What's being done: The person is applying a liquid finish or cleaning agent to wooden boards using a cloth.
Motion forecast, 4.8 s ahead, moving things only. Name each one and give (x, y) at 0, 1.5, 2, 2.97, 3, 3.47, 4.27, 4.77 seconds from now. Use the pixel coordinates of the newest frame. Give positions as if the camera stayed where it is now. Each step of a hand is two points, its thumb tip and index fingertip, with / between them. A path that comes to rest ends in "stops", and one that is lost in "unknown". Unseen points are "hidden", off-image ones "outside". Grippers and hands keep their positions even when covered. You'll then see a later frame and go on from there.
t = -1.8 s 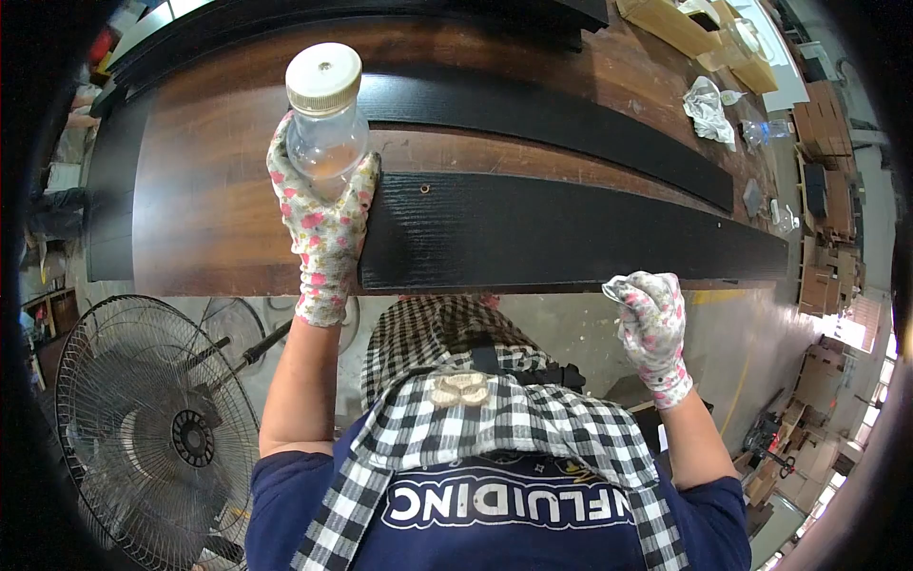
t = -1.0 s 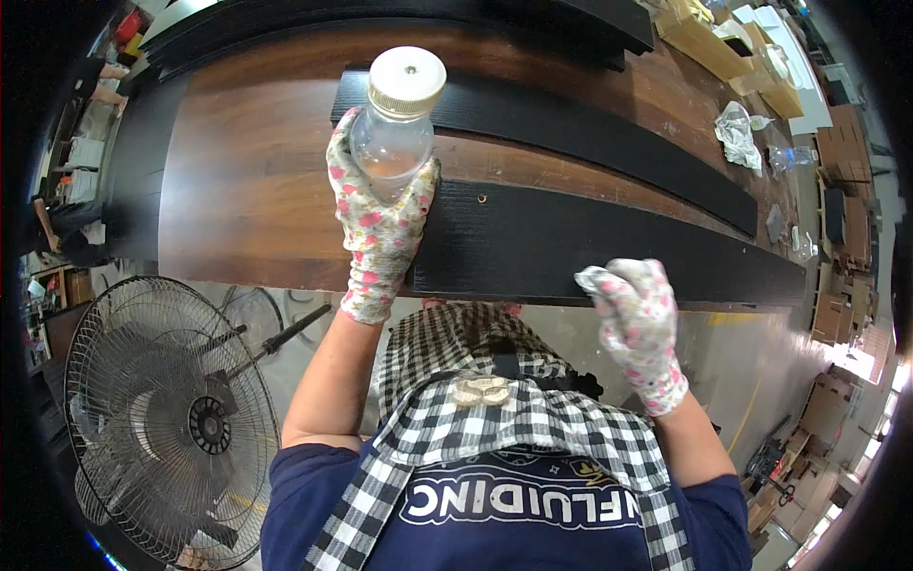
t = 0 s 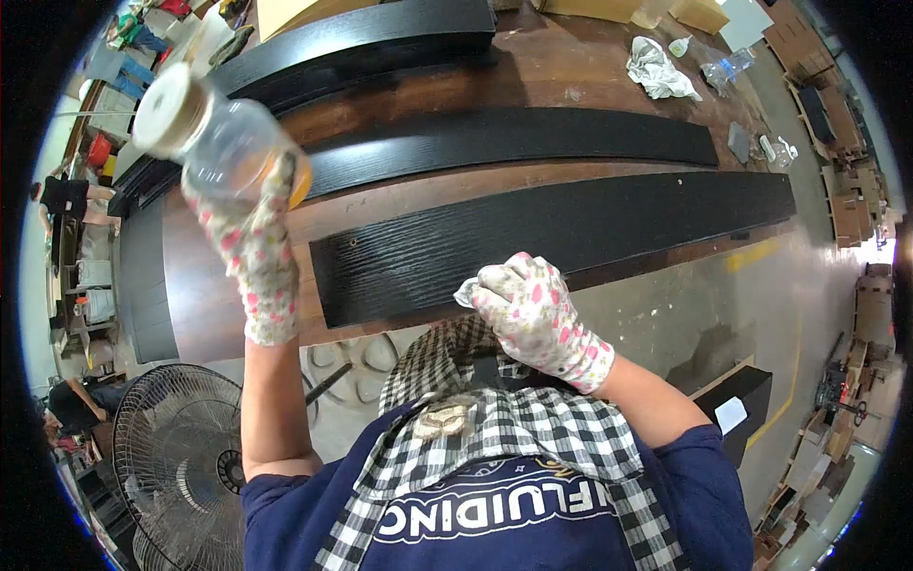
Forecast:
clear plastic bottle with white cap and amber liquid: (228, 143) (464, 90) (478, 92) (470, 101) (466, 101) (460, 101) (698, 154) (739, 160)
small white wiping cloth: (469, 293) (710, 233) (601, 193) (648, 225) (658, 226) (714, 223) (751, 208) (779, 215)
left hand: (288, 156)/(223, 134) (497, 124)/(441, 78) (514, 122)/(458, 84) (504, 126)/(449, 88) (499, 125)/(448, 87) (492, 127)/(442, 89) (668, 172)/(700, 109) (700, 166)/(746, 119)
right hand: (496, 301)/(485, 291) (708, 212)/(708, 225) (607, 194)/(606, 197) (648, 232)/(647, 222) (666, 233)/(666, 222) (713, 226)/(715, 224) (756, 182)/(754, 167) (793, 184)/(789, 174)

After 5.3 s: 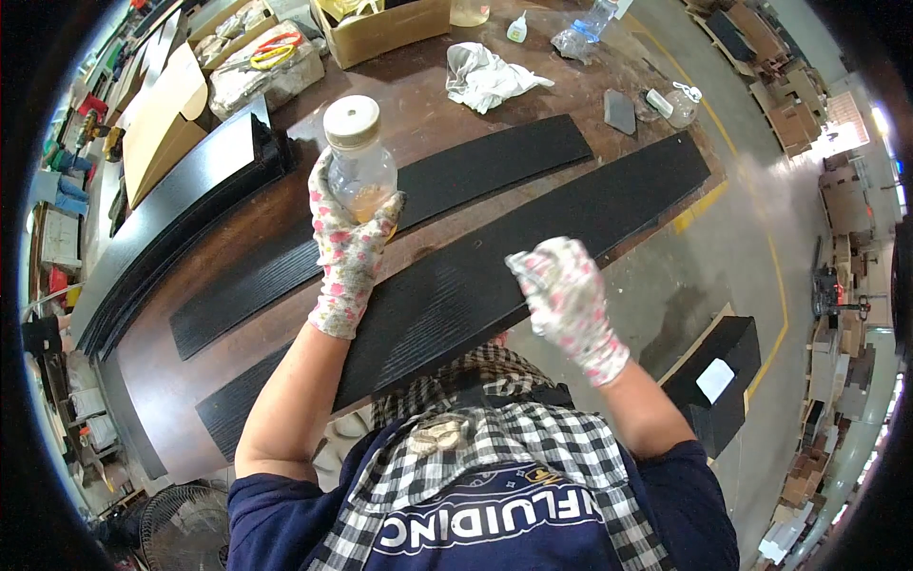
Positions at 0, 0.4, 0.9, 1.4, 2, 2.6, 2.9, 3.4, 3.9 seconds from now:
clear plastic bottle with white cap and amber liquid: (361, 168) (357, 169) (349, 184) (334, 195) (347, 204) (330, 212) (341, 201) (358, 183) (351, 191)
small white wiping cloth: (519, 268) (556, 262) (650, 241) (587, 256) (695, 204) (662, 217) (695, 205) (681, 201) (620, 202)
left hand: (398, 197)/(334, 155) (395, 199)/(334, 160) (388, 207)/(321, 167) (368, 218)/(302, 179) (381, 223)/(322, 183) (366, 234)/(310, 193) (380, 224)/(321, 182) (394, 205)/(331, 164) (390, 213)/(326, 171)
right hand: (532, 276)/(525, 265) (564, 273)/(554, 256) (652, 231)/(655, 213) (590, 267)/(587, 250) (696, 205)/(699, 195) (665, 216)/(669, 201) (697, 199)/(698, 195) (679, 169)/(682, 181) (622, 187)/(615, 177)

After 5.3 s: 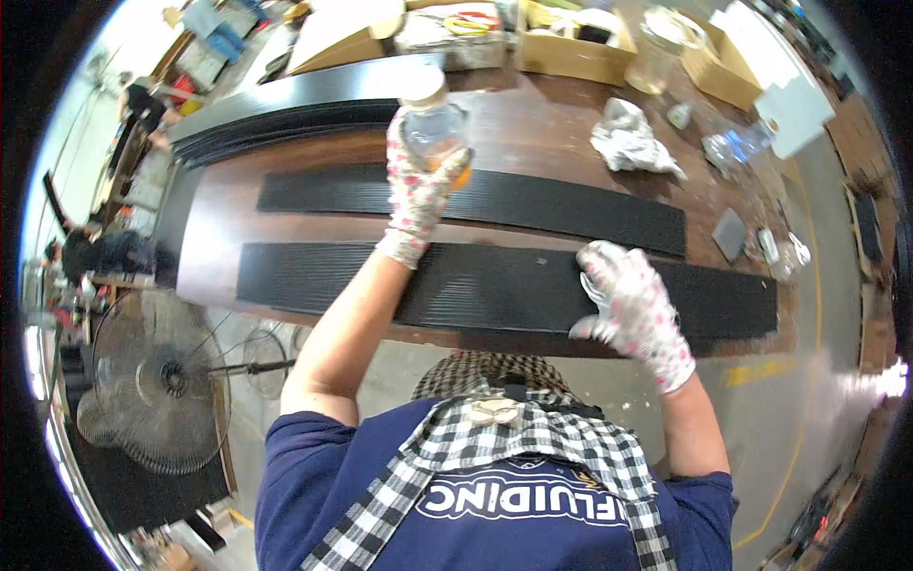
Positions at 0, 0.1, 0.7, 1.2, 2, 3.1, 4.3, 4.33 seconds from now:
clear plastic bottle with white cap and amber liquid: (434, 128) (429, 129) (433, 129) (452, 133) (352, 255) (365, 289) (360, 312) (360, 310)
small white wiping cloth: (592, 290) (589, 289) (616, 239) (637, 225) (428, 232) (346, 217) (396, 221) (416, 219)
long black wooden board with drilled holes: (514, 290) (513, 288) (512, 248) (522, 248) (391, 219) stops
left hand: (465, 156)/(408, 112) (465, 157)/(402, 114) (479, 159)/(405, 114) (491, 168)/(418, 111) (354, 299)/(332, 226) (391, 297)/(345, 263) (378, 301)/(347, 284) (374, 299)/(345, 286)
right hand: (597, 321)/(603, 257) (582, 337)/(579, 252) (622, 281)/(597, 202) (613, 195)/(610, 183) (400, 199)/(392, 199) (319, 210)/(322, 205) (353, 208)/(362, 202) (373, 211)/(382, 203)

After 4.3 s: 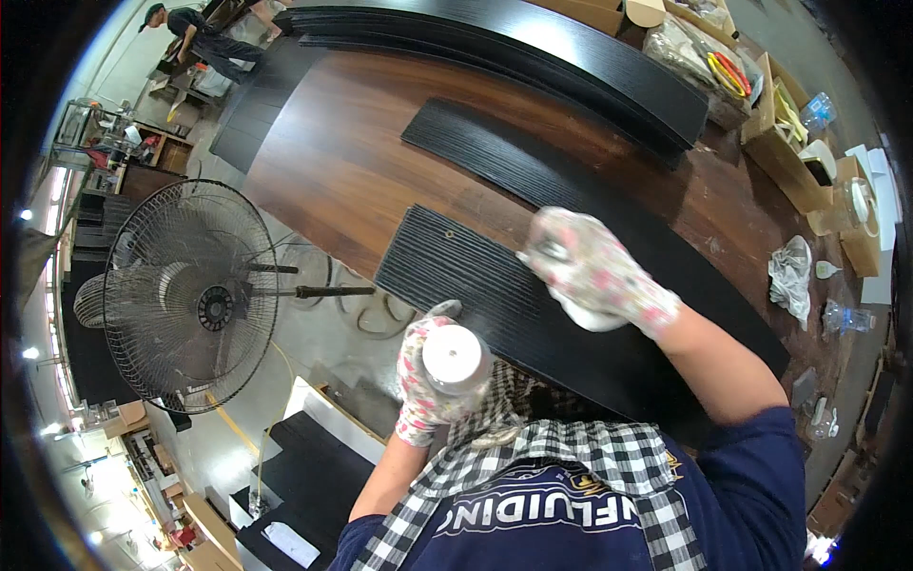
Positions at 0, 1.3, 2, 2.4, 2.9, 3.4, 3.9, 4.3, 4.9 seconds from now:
clear plastic bottle with white cap and amber liquid: (454, 364) (474, 361) (457, 365) (428, 338) (427, 333) stops
small white wiping cloth: (578, 304) (659, 353) (545, 286) (717, 408) (785, 444) (676, 362) (765, 476) (667, 438) (679, 446)
left hand: (477, 364)/(444, 318) (501, 371)/(461, 315) (491, 373)/(448, 310) (472, 353)/(401, 297) (458, 348)/(401, 289) (457, 338)/(407, 282) (453, 340)/(404, 284) (461, 339)/(399, 280) (468, 343)/(396, 282)
right hand: (529, 263)/(541, 252) (625, 305)/(639, 310) (508, 240)/(527, 240) (701, 373)/(710, 366) (787, 413)/(790, 415) (619, 325)/(624, 323) (786, 450)/(791, 450) (666, 442)/(674, 443) (677, 449)/(683, 446)

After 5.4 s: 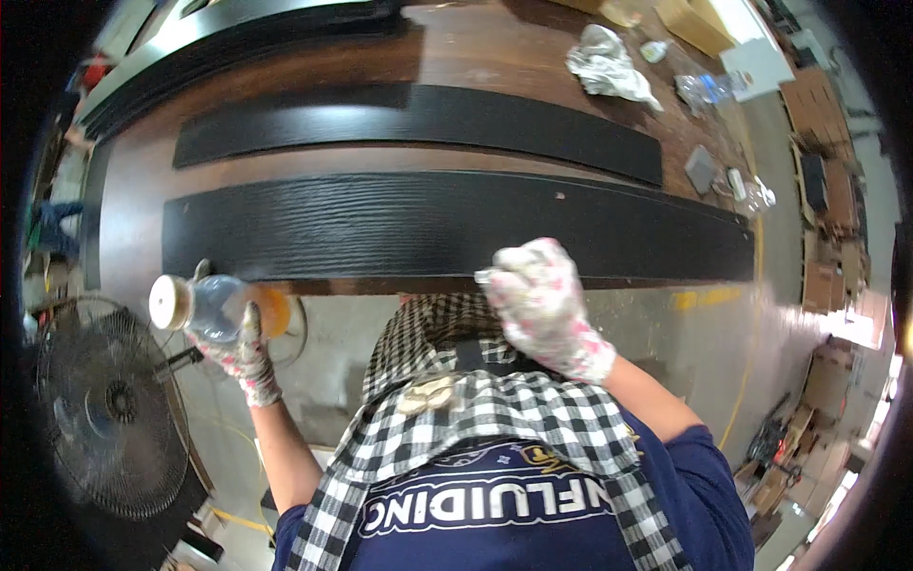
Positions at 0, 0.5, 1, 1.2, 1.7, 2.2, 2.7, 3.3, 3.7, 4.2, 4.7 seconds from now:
clear plastic bottle with white cap and amber liquid: (217, 307) (216, 309) (225, 305) (222, 322) (271, 309) (250, 307) (279, 309) (291, 316) (304, 348) (410, 318) (410, 312)
small white wiping cloth: (486, 281) (704, 318) (374, 271) (559, 271) (652, 290) (715, 301) (613, 278) (417, 274) (424, 267) (597, 286) (675, 198)
long black wooden board with drilled holes: (471, 226) (471, 226) (471, 226) (471, 226) (471, 226) (471, 226) (471, 226) (471, 226) (471, 226) (452, 205) (459, 198)
left hand: (252, 301)/(189, 280) (246, 303)/(186, 280) (261, 299)/(201, 281) (249, 313)/(188, 304) (304, 312)/(230, 272) (270, 306)/(215, 278) (320, 307)/(239, 272) (335, 335)/(261, 285) (342, 372)/(282, 320) (438, 358)/(396, 284) (442, 360)/(390, 281)
right hand: (501, 296)/(489, 281) (720, 279)/(723, 282) (379, 281)/(382, 276) (564, 248)/(575, 252) (655, 267)/(665, 275) (731, 277)/(732, 278) (609, 271)/(615, 267) (424, 284)/(417, 275) (410, 292)/(408, 237) (597, 280)/(576, 203) (626, 195)/(607, 161)

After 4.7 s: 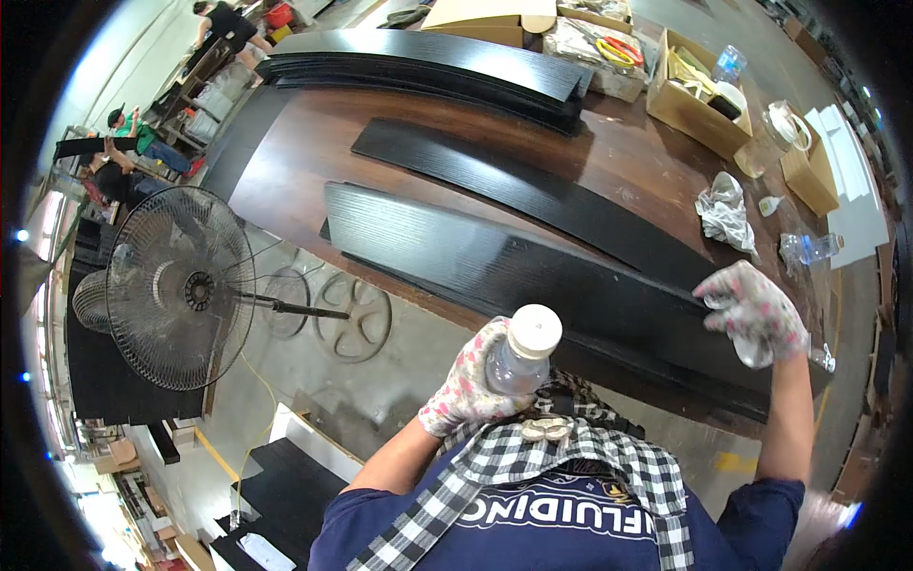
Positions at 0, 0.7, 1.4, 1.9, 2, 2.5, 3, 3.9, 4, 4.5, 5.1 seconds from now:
clear plastic bottle with white cap and amber liquid: (521, 357) (478, 311) (591, 347) (637, 341) (621, 333) (448, 231) (449, 244) (467, 223) (407, 219) (329, 210) (343, 226)
small white wiping cloth: (747, 340) (697, 351) (637, 386) (708, 379) (709, 376) (692, 354) (667, 326) (588, 290) (615, 301) (583, 300) (564, 288)
long black wooden board with drilled holes: (578, 293) (577, 305) (566, 325) stops
left hand: (527, 404)/(516, 327) (497, 349)/(472, 280) (544, 394)/(584, 324) (619, 392)/(645, 314) (604, 388)/(616, 297) (501, 267)/(452, 204) (507, 295)/(485, 245) (523, 284)/(485, 219) (449, 261)/(426, 218) (396, 241)/(360, 207) (413, 250)/(363, 201)
right hand: (712, 328)/(707, 297) (685, 319)/(694, 290) (658, 351)/(656, 335) (708, 351)/(731, 324) (710, 347)/(724, 321) (686, 328)/(690, 319) (659, 301)/(664, 290) (575, 265)/(578, 257) (606, 281)/(607, 273) (568, 277)/(570, 266) (549, 258)/(552, 248)

